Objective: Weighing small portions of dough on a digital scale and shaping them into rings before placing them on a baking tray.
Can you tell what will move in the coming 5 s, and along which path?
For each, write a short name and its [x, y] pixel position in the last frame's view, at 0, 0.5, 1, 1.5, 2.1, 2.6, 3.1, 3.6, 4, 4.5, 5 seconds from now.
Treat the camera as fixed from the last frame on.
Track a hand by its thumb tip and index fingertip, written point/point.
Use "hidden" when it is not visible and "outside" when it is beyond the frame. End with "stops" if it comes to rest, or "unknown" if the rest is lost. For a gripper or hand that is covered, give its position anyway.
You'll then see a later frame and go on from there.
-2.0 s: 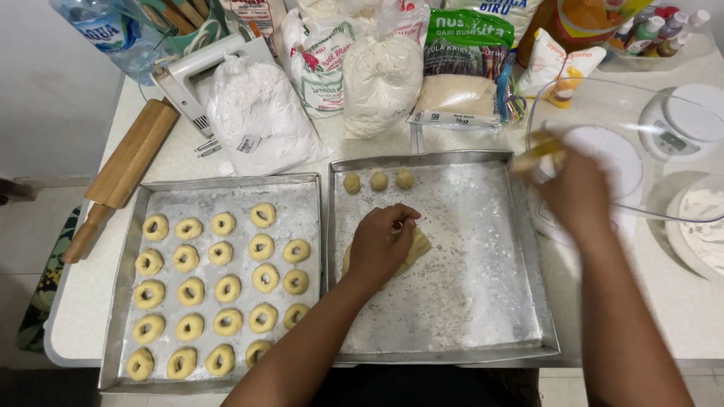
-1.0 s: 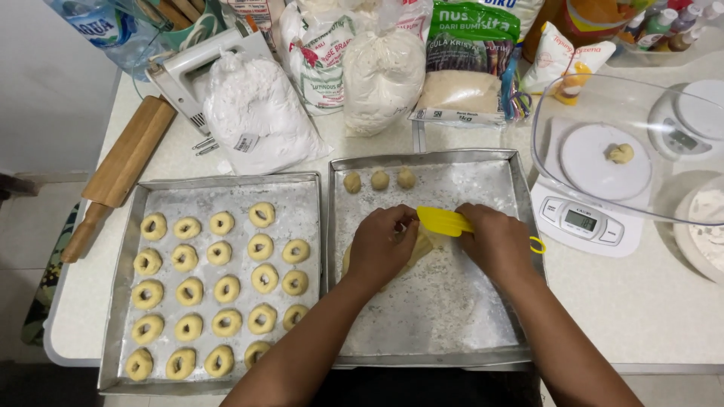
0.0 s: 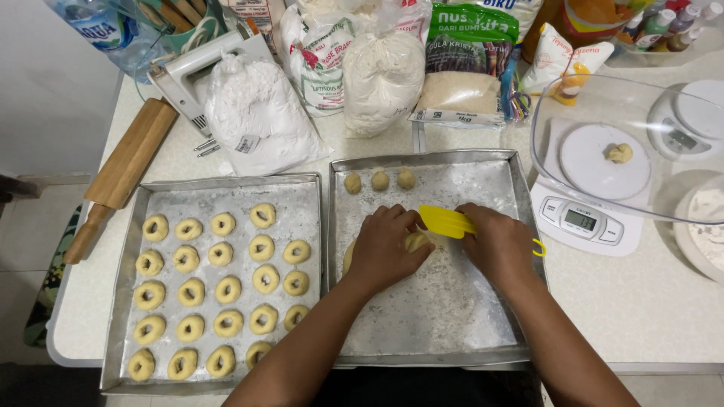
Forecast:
yellow spatula: [459, 224] [459, 224] [460, 223] [456, 222] [441, 255] [424, 228] [456, 209] [556, 171] [647, 129] [625, 114] [466, 205]
small dough portion: [619, 153] [619, 153] [619, 153] [619, 153] [619, 153] [619, 153] [619, 153] [619, 153] [618, 153] [566, 132] [414, 218]
large dough lump: [412, 242] [411, 241] [413, 240] [414, 243] [413, 242] [411, 241] [409, 243] [409, 244] [410, 244] [400, 257] [400, 257]
left hand: [428, 246]/[423, 231] [427, 243]/[424, 232] [427, 244]/[423, 232] [425, 251]/[420, 236] [428, 248]/[413, 241] [428, 249]/[414, 242] [424, 248]/[414, 240] [424, 248]/[413, 243] [424, 247]/[414, 242] [440, 238]/[423, 206] [427, 224]/[415, 198]
right hand: [470, 234]/[458, 212] [469, 234]/[458, 212] [469, 235]/[457, 212] [463, 238]/[459, 222] [447, 268]/[438, 262] [432, 248]/[427, 233] [451, 223]/[452, 207] [530, 177]/[531, 168] [614, 153]/[636, 151] [571, 143]/[574, 129] [423, 213]/[420, 203]

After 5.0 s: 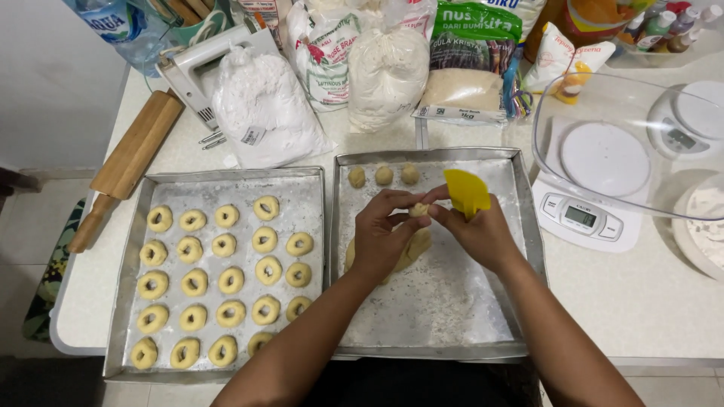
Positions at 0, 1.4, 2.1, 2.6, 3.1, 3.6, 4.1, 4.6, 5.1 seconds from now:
yellow spatula: [469, 199] [480, 198] [639, 118] [464, 209] [461, 214] [459, 214] [588, 144] [603, 107] [464, 194]
small dough portion: [419, 210] [431, 201] [613, 149] [615, 147] [615, 147] [615, 147] [587, 134] [564, 124] [417, 203]
large dough lump: [407, 249] [407, 249] [414, 237] [414, 233] [419, 231] [417, 233] [416, 236] [403, 241] [403, 241]
left hand: [431, 217]/[420, 192] [436, 221]/[416, 185] [427, 222]/[430, 217] [431, 233]/[424, 226] [432, 234]/[423, 229] [431, 234]/[423, 229] [433, 236]/[421, 235] [424, 212]/[424, 190] [421, 209]/[414, 195]
right hand: [428, 206]/[424, 197] [436, 207]/[446, 193] [623, 138]/[637, 135] [470, 215]/[459, 193] [465, 220]/[456, 197] [464, 220]/[455, 197] [572, 148]/[586, 132] [566, 139]/[569, 129] [422, 206]/[429, 186]

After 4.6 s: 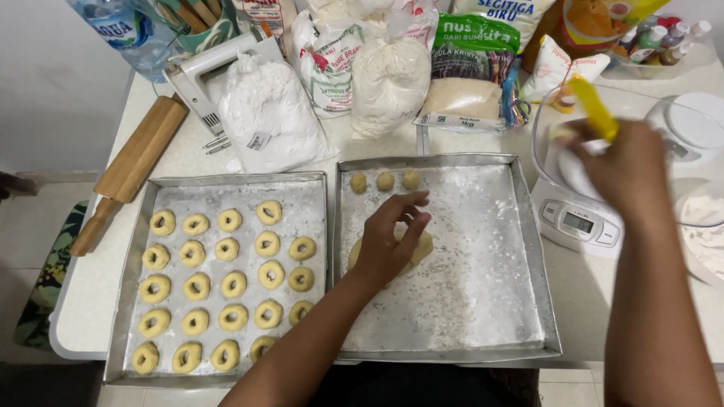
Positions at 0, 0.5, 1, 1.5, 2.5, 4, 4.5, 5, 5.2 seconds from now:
yellow spatula: [600, 118] [466, 201] [541, 169] [629, 137] [452, 225] [432, 239] [422, 227] [455, 214] [483, 211]
small dough portion: [562, 133] [421, 209] [501, 163] [609, 159] stops
left hand: [427, 218]/[427, 197] [424, 216]/[417, 201] [434, 224]/[421, 192] [435, 226]/[431, 200] [439, 236]/[427, 227] [419, 245]/[422, 243] stops
right hand: [564, 148]/[566, 138] [425, 213]/[432, 193] [510, 167]/[518, 157] [614, 156]/[648, 160] [455, 225]/[449, 200] [451, 253]/[443, 250] [447, 251]/[435, 235] [465, 231]/[460, 223] [488, 221]/[483, 218]

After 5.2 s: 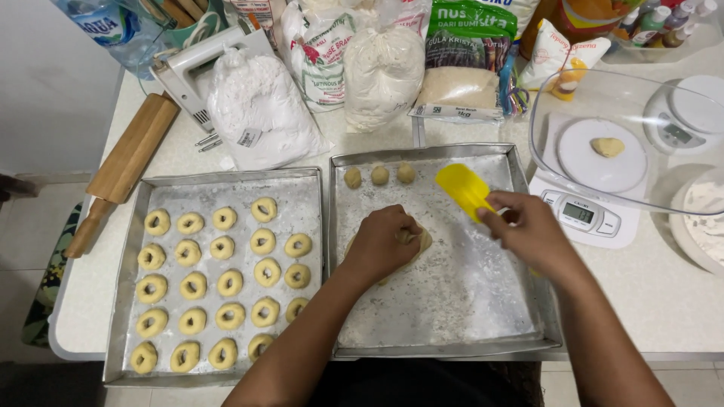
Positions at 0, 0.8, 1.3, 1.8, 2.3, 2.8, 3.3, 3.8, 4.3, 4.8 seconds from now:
yellow spatula: [477, 203] [454, 202] [645, 108] [526, 176] [453, 224] [503, 187] [622, 128] [462, 201] [492, 196] [498, 188]
small dough portion: [608, 147] [608, 147] [609, 146] [609, 146] [609, 146] [609, 146] [603, 148] [425, 213] [433, 206] [440, 215]
large dough lump: [413, 243] [411, 239] [412, 239] [413, 236] [415, 240] [416, 238] [420, 240] [381, 239] stops
left hand: [416, 239]/[416, 234] [420, 239]/[417, 238] [420, 237]/[417, 237] [420, 239]/[417, 232] [426, 246]/[419, 222] [426, 247]/[421, 225] [429, 246]/[424, 223] [431, 218]/[424, 198] [423, 210]/[423, 198] [441, 229]/[440, 201]
right hand: [483, 213]/[478, 211] [441, 211]/[449, 207] [615, 138]/[644, 133] [518, 178]/[510, 161] [455, 221]/[447, 198] [525, 183]/[520, 162] [599, 152]/[626, 153] [426, 217]/[429, 204] [443, 210]/[443, 202] [445, 203]/[452, 197]

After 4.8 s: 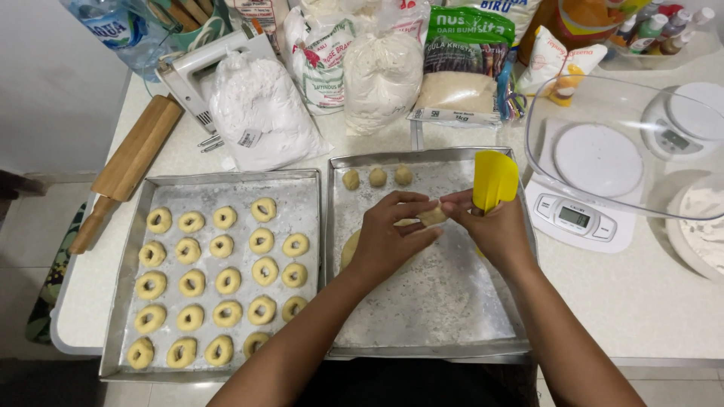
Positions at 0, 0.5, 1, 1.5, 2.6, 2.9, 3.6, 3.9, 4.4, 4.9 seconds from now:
yellow spatula: [492, 190] [480, 200] [454, 214] [445, 192] [465, 211] [493, 202] [499, 222] [498, 216] [630, 123] [449, 224]
small dough portion: [432, 215] [440, 207] [436, 207] [432, 206] [406, 218] [424, 222] [428, 225] [425, 228] [601, 150] [604, 146]
large dough lump: [353, 246] [353, 246] [353, 246] [353, 246] [353, 246] [353, 246] [353, 246] [353, 246] [353, 246] [405, 237]
left hand: [435, 230]/[434, 202] [431, 221]/[429, 211] [427, 211]/[433, 214] [431, 214]/[436, 207] [406, 216]/[400, 202] [431, 228]/[425, 212] [417, 222]/[422, 209] [418, 219]/[416, 199] [405, 225]/[412, 215] [416, 237]/[417, 230]
right hand: [440, 204]/[447, 198] [484, 218]/[482, 205] [460, 227]/[461, 218] [455, 207]/[450, 193] [414, 225]/[417, 210] [439, 213]/[436, 210] [443, 226]/[438, 213] [439, 235]/[441, 222] [608, 150]/[634, 149] [453, 220]/[442, 195]

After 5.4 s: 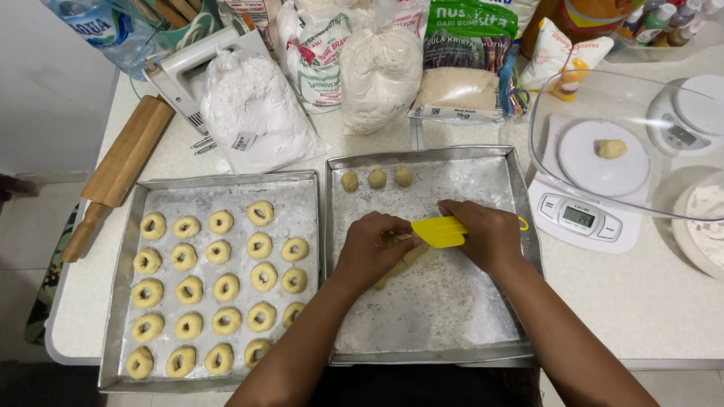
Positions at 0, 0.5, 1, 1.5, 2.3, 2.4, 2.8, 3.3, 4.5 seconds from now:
yellow spatula: [452, 231] [453, 229] [456, 235] [556, 164] [616, 133] [519, 198] [449, 244] [448, 247] [630, 125]
left hand: [416, 243]/[413, 232] [411, 231]/[411, 228] [407, 227]/[405, 218] [409, 229]/[405, 207] [408, 232]/[412, 219] [413, 236]/[415, 221] [413, 239]/[415, 232] [417, 237]/[416, 232] [419, 240]/[419, 237]
right hand: [448, 226]/[443, 205] [448, 228]/[443, 204] [444, 232]/[436, 202] [532, 170]/[526, 159] [591, 139]/[594, 128] [509, 197]/[502, 172] [449, 239]/[438, 218] [451, 244]/[437, 220] [602, 150]/[629, 153]

